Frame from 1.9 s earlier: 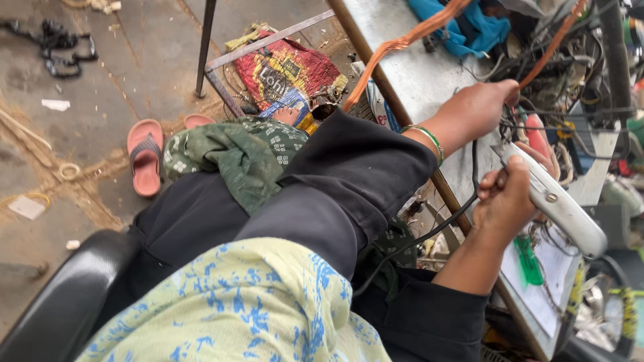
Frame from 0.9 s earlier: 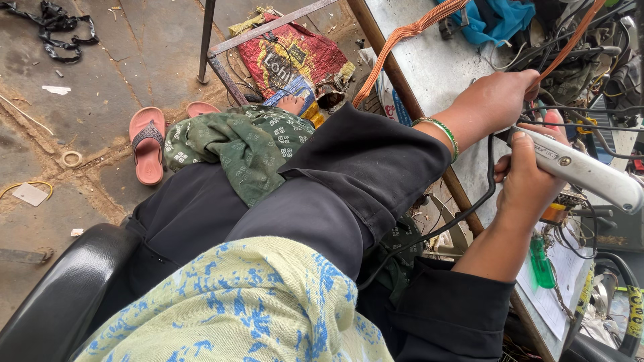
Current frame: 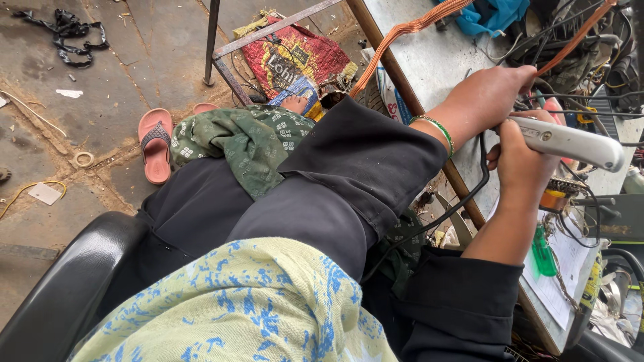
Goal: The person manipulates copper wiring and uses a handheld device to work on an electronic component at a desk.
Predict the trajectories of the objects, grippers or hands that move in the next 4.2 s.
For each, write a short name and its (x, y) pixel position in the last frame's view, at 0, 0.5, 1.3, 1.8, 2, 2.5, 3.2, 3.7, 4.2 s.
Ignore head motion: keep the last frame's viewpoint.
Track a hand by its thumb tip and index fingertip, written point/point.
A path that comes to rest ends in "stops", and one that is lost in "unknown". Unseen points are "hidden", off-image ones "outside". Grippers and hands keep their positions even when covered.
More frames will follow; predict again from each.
silver utility knife: (562, 141) (558, 141) (554, 148) (548, 149) (550, 147) (543, 154) (572, 154) (565, 141) (556, 140)
black cable with stripped copper strands: (538, 73) (539, 72) (533, 67) (536, 66) (535, 64) (540, 64) (530, 46) stops
left hand: (518, 90)/(528, 80) (517, 86)/(529, 77) (516, 77)/(525, 74) (515, 77)/(528, 67) (516, 77)/(527, 70) (522, 73)/(529, 72) (506, 60)/(520, 53) (503, 65)/(515, 59) (509, 63)/(522, 45)
right hand: (506, 124)/(510, 120) (506, 125)/(508, 122) (505, 123)/(508, 118) (503, 128)/(507, 122) (502, 127)/(508, 121) (506, 136)/(510, 129) (523, 120)/(521, 115) (514, 113)/(513, 113) (507, 112)/(509, 112)

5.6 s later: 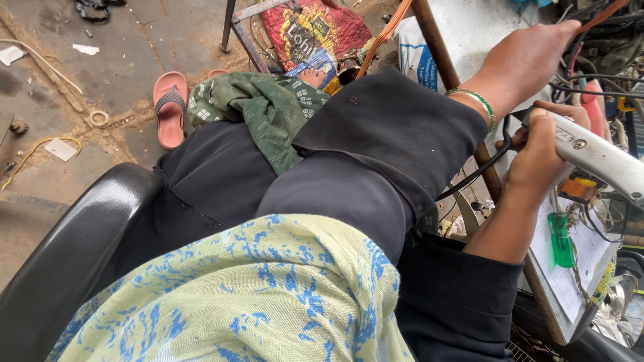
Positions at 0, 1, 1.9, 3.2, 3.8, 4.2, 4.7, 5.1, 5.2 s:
silver utility knife: (588, 151) (579, 172) (576, 179) (585, 156) (577, 168) (590, 179) (588, 183) stops
black cable with stripped copper strands: (583, 29) (583, 28) (586, 22) (555, 17) (487, 128) (569, 24) (558, 33) stops
left hand: (553, 41)/(572, 25) (553, 37)/(575, 19) (556, 33)/(575, 18) (536, 26)/(550, 12) (538, 63)/(546, 0) (536, 58)/(559, 10) (529, 57)/(544, 36) (530, 52)/(555, 14) (530, 52)/(555, 12)
right hand: (541, 115)/(544, 109) (537, 126)/(541, 120) (532, 134)/(536, 124) (531, 116)/(530, 113) (530, 125)/(529, 123) (537, 135)/(532, 131) (533, 140)/(532, 135) stops

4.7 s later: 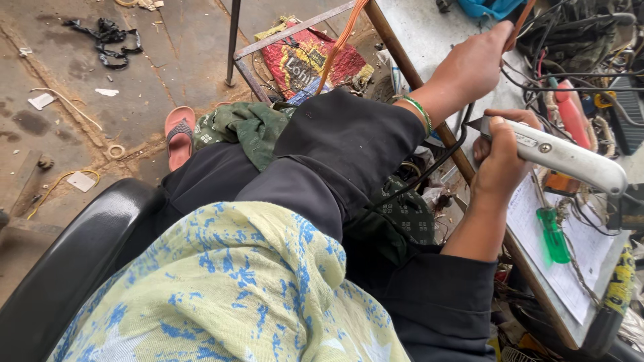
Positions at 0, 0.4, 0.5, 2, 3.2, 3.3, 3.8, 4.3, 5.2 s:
silver utility knife: (553, 153) (552, 154) (552, 156) (550, 161) (553, 144) (551, 147) (546, 158) (549, 163) (540, 182)
left hand: (493, 54)/(503, 35) (493, 50)/(508, 15) (492, 49)/(508, 13) (490, 50)/(510, 16) (492, 47)/(514, 11) (492, 46)/(513, 14) (493, 47)/(514, 14) (495, 49)/(513, 16) (502, 41)/(509, 32)
right hand: (499, 120)/(497, 116) (498, 122)/(496, 118) (498, 123)/(498, 118) (500, 123)/(499, 119) (498, 115)/(498, 112) (497, 118)/(498, 113) (496, 124)/(497, 121) (499, 128)/(500, 124) (506, 134)/(504, 130)

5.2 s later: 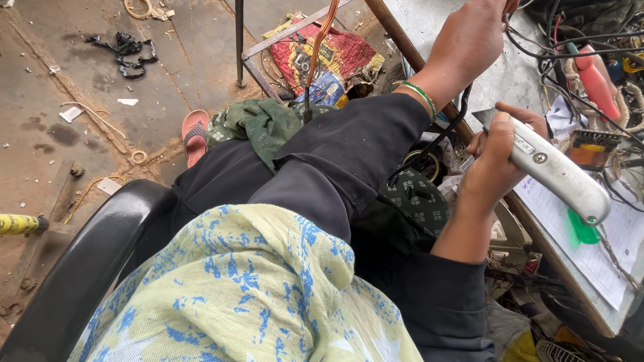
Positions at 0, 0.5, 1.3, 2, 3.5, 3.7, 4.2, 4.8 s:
silver utility knife: (545, 164) (544, 146) (544, 150) (541, 153) (548, 138) (546, 157) (530, 152) (522, 147)
black cable with stripped copper strands: (508, 10) (506, 12) (508, 15) (509, 14) (503, 5) (454, 99) stops
left hand: (499, 19)/(506, 9) (498, 20)/(504, 10) (497, 20)/(503, 15) (495, 21)/(506, 13) (487, 13)/(495, 5) (487, 11)/(487, 14) (486, 15)/(488, 16) (489, 10)/(491, 11)
right hand: (505, 116)/(503, 112) (501, 101)/(498, 99) (497, 106)/(497, 102) (496, 108)/(496, 105) (478, 114)/(476, 111) (492, 120)/(490, 116) (489, 106)/(491, 101) (481, 104)/(481, 97)

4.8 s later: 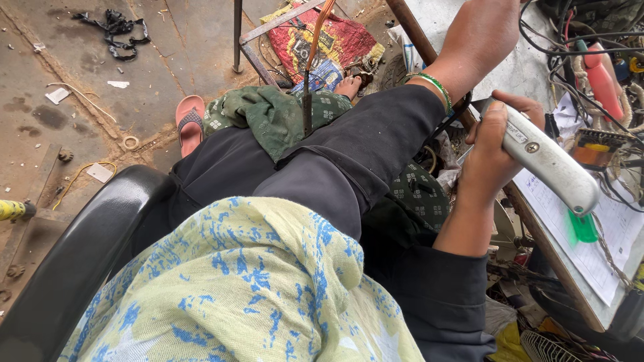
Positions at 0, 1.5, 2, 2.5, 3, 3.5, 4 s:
silver utility knife: (537, 153) (554, 111) (555, 110) (569, 120) (563, 110) (558, 111) (551, 128)
black cable with stripped copper strands: (467, 99) hidden hidden (475, 75) (478, 75) (473, 81) (472, 74)
right hand: (499, 105)/(499, 98) (516, 80)/(516, 82) (500, 87)/(499, 86) (525, 75)/(523, 70) (522, 64)/(521, 60) (514, 70)/(517, 70) (511, 81)/(515, 76)

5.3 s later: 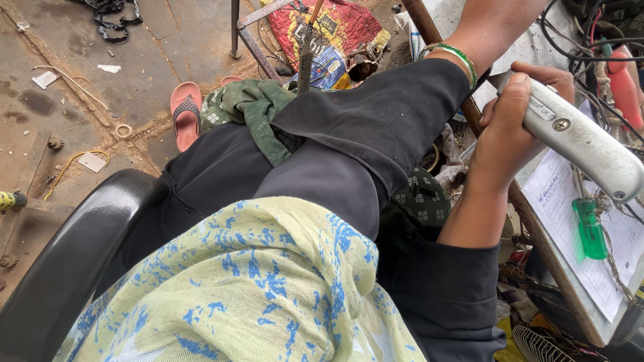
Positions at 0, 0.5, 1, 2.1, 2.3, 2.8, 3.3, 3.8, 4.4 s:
silver utility knife: (567, 131) (554, 144) (544, 183) (590, 204) (591, 210) (583, 228) (580, 231) (584, 199) (589, 190)
black cable with stripped copper strands: hidden outside outside (492, 44) (495, 57) (499, 107) (522, 158) (523, 145) (524, 128)
right hand: (522, 78)/(518, 79) (510, 89)/(512, 84) (521, 128)/(532, 120) (546, 149)/(550, 142) (540, 154)/(546, 147) (534, 164)/(540, 151) (544, 172)/(559, 163) (563, 168)/(566, 162) (546, 139)/(561, 131)

